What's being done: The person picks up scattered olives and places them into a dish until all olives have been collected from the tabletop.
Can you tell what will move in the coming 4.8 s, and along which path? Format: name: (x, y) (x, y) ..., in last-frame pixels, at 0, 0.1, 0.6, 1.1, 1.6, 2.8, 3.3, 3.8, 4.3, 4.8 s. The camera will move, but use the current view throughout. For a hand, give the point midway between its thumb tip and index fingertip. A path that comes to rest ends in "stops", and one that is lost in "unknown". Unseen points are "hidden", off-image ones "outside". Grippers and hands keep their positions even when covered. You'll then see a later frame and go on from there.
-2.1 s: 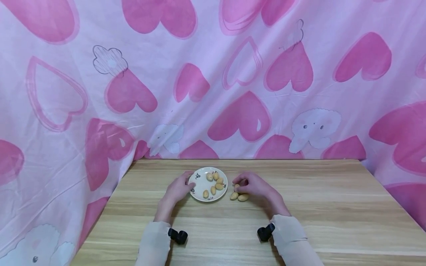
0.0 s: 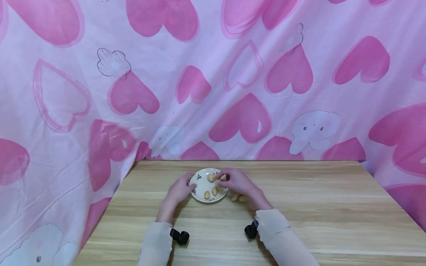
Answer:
yellow olive: (218, 182) (217, 182) (211, 183) (208, 187) stops
yellow olive: hidden hidden hidden hidden hidden hidden (245, 192) (245, 192) (237, 187) (227, 184)
right hand: (216, 183) (215, 183) (208, 184) (206, 188) (212, 184) (238, 192) (247, 193) (245, 193) (237, 189) (227, 185)

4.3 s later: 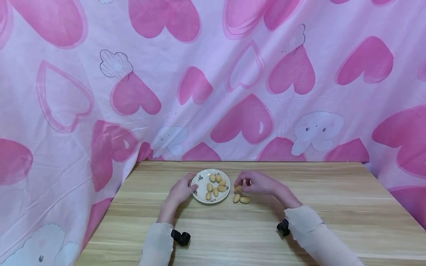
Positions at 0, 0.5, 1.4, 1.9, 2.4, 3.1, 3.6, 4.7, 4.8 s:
yellow olive: (238, 188) (228, 185) (216, 183) stops
right hand: (238, 190) (229, 186) (215, 185) (213, 185) (219, 186) (230, 190) (239, 195) (245, 202) (244, 202)

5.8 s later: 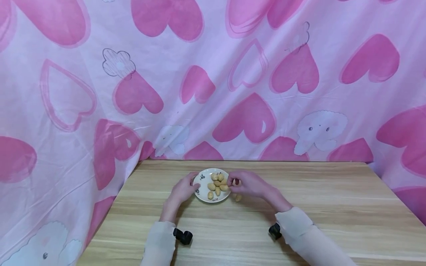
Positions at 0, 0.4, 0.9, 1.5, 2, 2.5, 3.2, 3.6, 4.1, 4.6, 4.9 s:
yellow olive: (230, 188) (220, 187) (210, 187) (204, 191) stops
right hand: (231, 190) (222, 188) (210, 189) (204, 191) (206, 190) (218, 191) (231, 195) (237, 200) (239, 200) (235, 196) (231, 202)

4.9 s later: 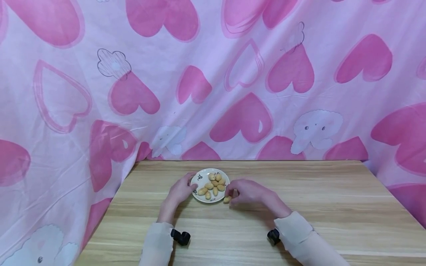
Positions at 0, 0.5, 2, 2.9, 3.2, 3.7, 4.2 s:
yellow olive: (227, 199) (227, 197) (203, 182) stops
right hand: (229, 202) (226, 200) (202, 183) (202, 181) (210, 179) (225, 179) (240, 180)

